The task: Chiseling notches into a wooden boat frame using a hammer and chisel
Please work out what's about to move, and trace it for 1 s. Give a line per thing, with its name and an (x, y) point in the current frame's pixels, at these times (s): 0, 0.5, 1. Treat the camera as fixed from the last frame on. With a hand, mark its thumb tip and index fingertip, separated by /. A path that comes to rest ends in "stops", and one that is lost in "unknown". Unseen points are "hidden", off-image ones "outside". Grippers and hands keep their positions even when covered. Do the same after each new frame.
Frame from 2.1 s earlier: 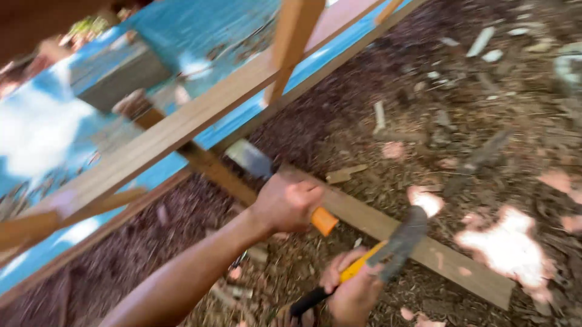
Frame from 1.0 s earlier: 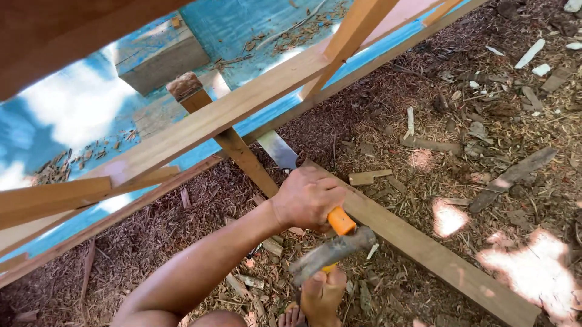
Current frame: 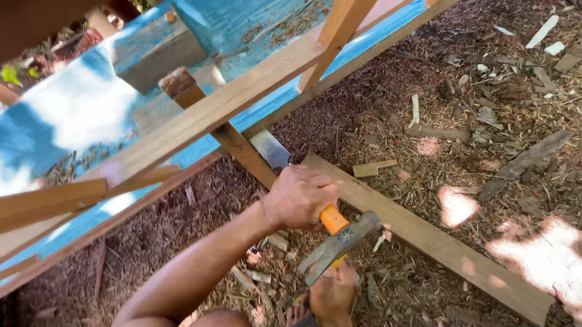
claw hammer with yellow and black handle: (336, 262) (331, 262) (341, 290)
left hand: (333, 210)/(326, 205) (320, 207)/(321, 202) (325, 209)/(322, 210)
right hand: (328, 266)/(312, 274) (323, 267)/(308, 275) (340, 279)/(320, 286)

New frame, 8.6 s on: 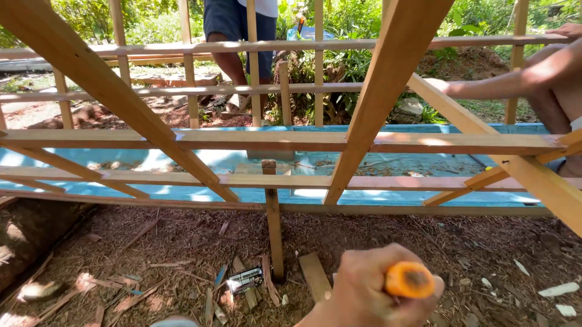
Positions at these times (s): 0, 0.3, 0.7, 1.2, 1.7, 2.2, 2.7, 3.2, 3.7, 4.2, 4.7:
chisel with orange handle: (406, 280) (398, 279) (299, 191) (291, 179) (334, 247) (308, 196) (309, 194) (299, 191) (327, 226) (306, 199) (304, 194)
claw hammer with yellow and black handle: hidden hidden (337, 320) (332, 311) outside (345, 267) (310, 255) (300, 239) (308, 239) (293, 247) (266, 243)
left hand: (435, 280)/(422, 276) (422, 284)/(409, 274) (312, 186)/(307, 176) (304, 183)/(287, 157) (329, 248)/(334, 252) (309, 194)/(306, 189) (310, 194)/(304, 185) (299, 189)/(300, 184) (325, 224)/(324, 217) (311, 196)/(301, 189) (304, 191)/(298, 187)

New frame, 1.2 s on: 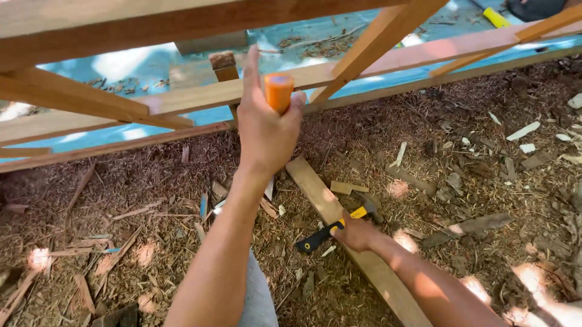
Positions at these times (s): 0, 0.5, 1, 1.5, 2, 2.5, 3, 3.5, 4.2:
chisel with orange handle: (278, 94) (358, 175) (309, 114) (307, 111) (292, 110) (337, 147) (305, 119) (299, 112) (309, 113)
claw hammer with yellow and black handle: (344, 223) (356, 234) (371, 191) (356, 218) (322, 188) (327, 178) (322, 207) (281, 216) (350, 225)
left hand: (302, 97)/(260, 54) (351, 178)/(360, 181) (309, 111)/(304, 105) (308, 109)/(298, 98) (292, 107)/(291, 98) (333, 145)/(330, 135) (309, 112)/(294, 105) (297, 105)/(287, 102) (316, 116)/(294, 104)
right hand: (329, 232)/(342, 209) (347, 238)/(347, 241) (360, 202)/(364, 185) (361, 216)/(369, 210) (310, 186)/(319, 200) (318, 179)/(319, 195) (320, 194)/(328, 205) (270, 206)/(307, 207) (359, 221)/(365, 205)

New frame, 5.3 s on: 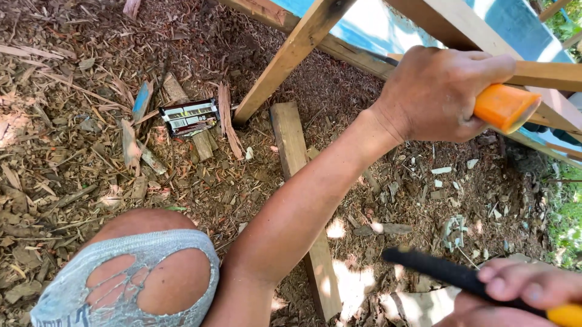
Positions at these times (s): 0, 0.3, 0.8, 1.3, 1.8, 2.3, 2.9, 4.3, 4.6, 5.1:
chisel with orange handle: (498, 106) (470, 140) (512, 133) (505, 128) (505, 125) (505, 120) (516, 114) (538, 142) (525, 137) (521, 139)
claw hammer with yellow and black handle: (559, 314) (466, 212) (562, 306) (555, 302) (553, 301) (558, 305) (529, 232) (560, 276) (568, 285) (472, 207)
left hand: (491, 110)/(508, 77) (483, 121)/(473, 117) (513, 126)/(512, 113) (505, 129)/(505, 106) (510, 122)/(504, 104) (512, 118)/(502, 99) (544, 106)/(510, 103) (552, 134)/(544, 127) (541, 125)/(525, 122) (535, 134)/(519, 118)
right hand: (541, 273)/(535, 272) (473, 203)/(440, 216) outside/(570, 286) outside/(564, 283) outside/(564, 283) outside/(566, 287) (526, 226)/(490, 232) outside/(534, 264) outside/(549, 272) (476, 202)/(441, 213)

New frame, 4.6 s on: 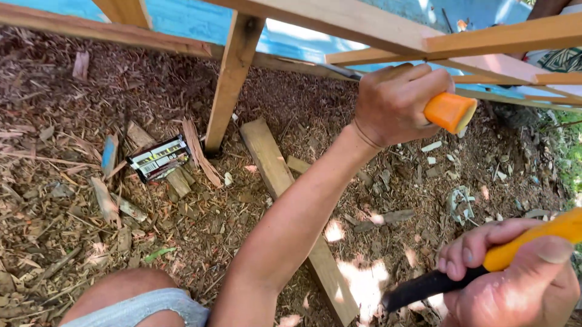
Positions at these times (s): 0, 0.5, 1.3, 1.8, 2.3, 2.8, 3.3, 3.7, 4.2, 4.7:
chisel with orange handle: (445, 111) (443, 112) (468, 164) (455, 118) (458, 104) (439, 144) (414, 86) (397, 86) (394, 83) (391, 91)
claw hammer with yellow and black handle: (505, 255) (420, 189) (492, 250) (519, 274) (531, 285) (468, 241) (475, 276) (395, 181) (395, 172) (385, 177)
left hand: (455, 95)/(441, 96) (454, 105)/(435, 92) (478, 147)/(464, 143) (461, 111)/(452, 100) (461, 87)/(456, 83) (455, 126)/(435, 116) (416, 71)/(401, 62) (431, 96)/(385, 73) (411, 68)/(385, 76) (408, 78)/(386, 68)
right hand: (557, 242)/(494, 243) (421, 184)/(396, 201) (531, 230)/(482, 233) (485, 278)/(518, 250) (491, 234)/(479, 252) (516, 235)/(454, 233) (521, 265)/(482, 259) (401, 178)/(372, 197) (394, 177)/(367, 198) (383, 171)/(362, 197)

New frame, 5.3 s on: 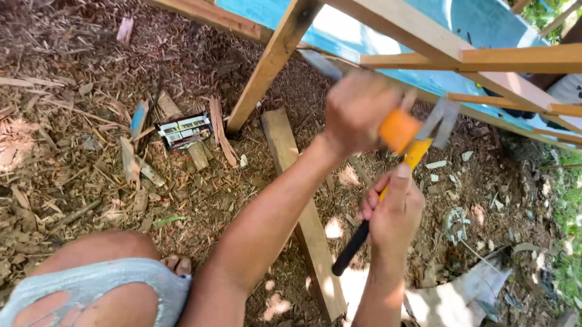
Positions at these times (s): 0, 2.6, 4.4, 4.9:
chisel with orange handle: (397, 129) (416, 96) (428, 91) (426, 101)
claw hammer with yellow and black handle: (397, 180) (418, 179) (434, 201) (419, 185)
left hand: (414, 104)/(392, 111) (427, 70)/(405, 67) (428, 70)/(421, 80) (441, 79)/(425, 78)
right hand: (407, 167)/(377, 190) (426, 170)/(396, 192) (434, 195)/(419, 214) (429, 184)/(399, 200)

